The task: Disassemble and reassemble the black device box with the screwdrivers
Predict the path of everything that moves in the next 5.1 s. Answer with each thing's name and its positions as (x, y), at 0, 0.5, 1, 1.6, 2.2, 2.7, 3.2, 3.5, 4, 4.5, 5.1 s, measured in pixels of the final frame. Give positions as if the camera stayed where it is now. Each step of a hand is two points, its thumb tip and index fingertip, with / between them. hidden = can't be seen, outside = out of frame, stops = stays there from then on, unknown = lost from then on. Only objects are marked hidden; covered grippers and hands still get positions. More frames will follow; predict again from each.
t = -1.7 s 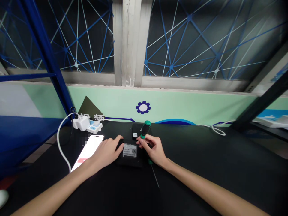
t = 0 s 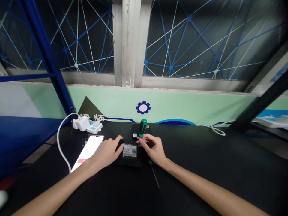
green and black screwdriver: (141, 135) (141, 136) (143, 136) (142, 136) (142, 136) (142, 137) (141, 137) (147, 135) (159, 134) (156, 139) (156, 152)
right hand: (139, 139)/(138, 141) (138, 140)/(140, 143) (139, 139)/(139, 142) (137, 139)/(142, 143) (138, 140)/(142, 145) (138, 140)/(141, 144) (137, 140)/(140, 143) (143, 138)/(143, 137) (159, 127)/(150, 127) (151, 129)/(151, 121) (148, 142)/(147, 140)

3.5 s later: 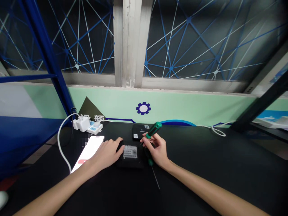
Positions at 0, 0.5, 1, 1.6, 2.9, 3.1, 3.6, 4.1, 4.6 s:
green and black screwdriver: (148, 136) (159, 134) (157, 140) (157, 153) (156, 159) (157, 159) (157, 160) (163, 173) (163, 173)
left hand: (123, 144)/(123, 140) (124, 144)/(123, 140) (123, 144)/(123, 140) (124, 144)/(123, 140) (124, 144)/(121, 141) (123, 144)/(121, 141) (125, 145)/(122, 143) (127, 143)/(123, 138) (121, 129)/(123, 138)
right hand: (143, 138)/(143, 137) (159, 128)/(151, 128) (151, 130)/(151, 121) (149, 143)/(147, 141) (148, 147)/(147, 146) (149, 148)/(147, 147) (145, 148)/(146, 145) (140, 152)/(138, 134) (141, 156)/(138, 143)

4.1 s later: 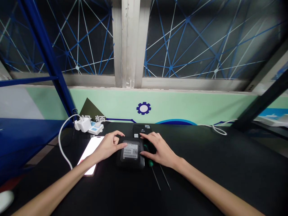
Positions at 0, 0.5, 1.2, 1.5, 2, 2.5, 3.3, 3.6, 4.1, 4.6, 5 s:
black device box: (130, 154) (132, 150) (127, 154) (127, 157) (125, 160) (122, 152) (122, 151) (122, 145) (122, 137) (123, 135) (123, 132)
green and black screwdriver: (158, 161) (158, 161) (158, 161) (158, 161) (157, 162) (152, 161) (153, 161) (153, 161) (156, 163) (163, 163) (169, 161)
green and black screwdriver: (151, 163) (151, 163) (151, 163) (151, 163) (150, 163) (149, 163) (148, 162) (149, 163) (148, 163) (158, 163) (164, 162)
left hand: (127, 143)/(124, 139) (121, 129)/(123, 138) (126, 146)/(125, 143) (127, 150)/(125, 141) (128, 155)/(121, 146) (124, 146)/(107, 150) (125, 164)/(129, 141) (120, 157)/(125, 139) (119, 144)/(123, 146) (126, 149)/(126, 148) (126, 150)/(126, 142)
right hand: (141, 152)/(139, 134) (142, 156)/(138, 143) (138, 173)/(134, 160) (143, 157)/(141, 149) (145, 150)/(145, 145) (145, 148)/(146, 146) (145, 148)/(146, 147) (145, 148)/(145, 147) (141, 153)/(146, 145) (151, 152)/(151, 145) (157, 149)/(157, 143)

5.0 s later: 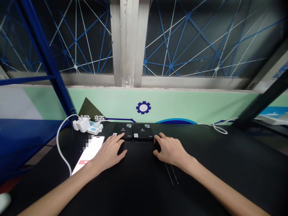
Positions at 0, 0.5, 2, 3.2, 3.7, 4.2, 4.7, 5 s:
black device box: (143, 131) (143, 131) (141, 155) (138, 159) (137, 157) (137, 156) (137, 150) (137, 151)
left hand: (126, 150)/(125, 142) (126, 151)/(126, 141) (129, 150)/(133, 144) (134, 166)/(132, 145) (132, 165)/(128, 144) (132, 164)/(129, 141) (130, 157)/(131, 136) (130, 150)/(132, 135)
right hand: (157, 149)/(157, 143) (153, 142)/(154, 133) (152, 155)/(146, 161) (158, 139)/(155, 140) (154, 137)/(155, 139) (156, 137)/(155, 140) (148, 139)/(146, 134) (146, 143)/(144, 138)

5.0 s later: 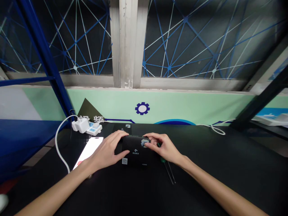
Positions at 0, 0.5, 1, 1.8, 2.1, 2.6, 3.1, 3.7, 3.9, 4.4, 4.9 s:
green and black screwdriver: (168, 161) (168, 161) (168, 161) (168, 161) (168, 161) (168, 161) (168, 161) (160, 156) (156, 156) (154, 154) (151, 154)
green and black screwdriver: (163, 160) (163, 160) (163, 160) (163, 160) (163, 160) (163, 160) (163, 160) (156, 158) (153, 157) (148, 157) (148, 157)
left hand: (128, 150)/(130, 136) (122, 133)/(126, 139) (117, 135)/(119, 137) (120, 136)/(104, 146) (118, 134)/(103, 145) (124, 139)/(110, 143) (120, 135)/(105, 145) (119, 140)/(105, 145) (122, 141)/(107, 147) (122, 142)/(106, 149) (122, 145)/(108, 151)
right hand: (144, 144)/(142, 138) (145, 144)/(142, 137) (145, 145)/(142, 138) (149, 161)/(145, 156) (145, 172)/(139, 161) (146, 149)/(146, 151) (153, 139)/(161, 139) (149, 141)/(154, 142) (147, 140)/(152, 142) (147, 143)/(147, 141) (156, 147)/(150, 141)

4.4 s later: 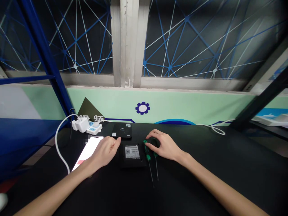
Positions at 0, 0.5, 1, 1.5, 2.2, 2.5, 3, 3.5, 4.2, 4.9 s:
green and black screwdriver: (155, 154) (153, 153) (152, 153) (153, 152) (154, 144) (154, 140) (154, 136) (152, 132) (141, 132) (143, 134)
left hand: (122, 141)/(107, 149) (122, 144)/(108, 151) (122, 148)/(110, 153) (122, 147)/(112, 157) (126, 143)/(113, 153) (126, 146)/(112, 153) (127, 146)/(112, 156) (124, 144)/(122, 145) (126, 146)/(124, 142) (126, 146)/(124, 143)
right hand: (147, 143)/(147, 140) (156, 146)/(151, 140) (151, 145)/(147, 141) (149, 144)/(149, 140) (153, 134)/(153, 130) (155, 131)/(155, 127) (157, 127)/(156, 124) (157, 127)/(160, 120) (141, 133)/(143, 133) (138, 138)/(140, 142)

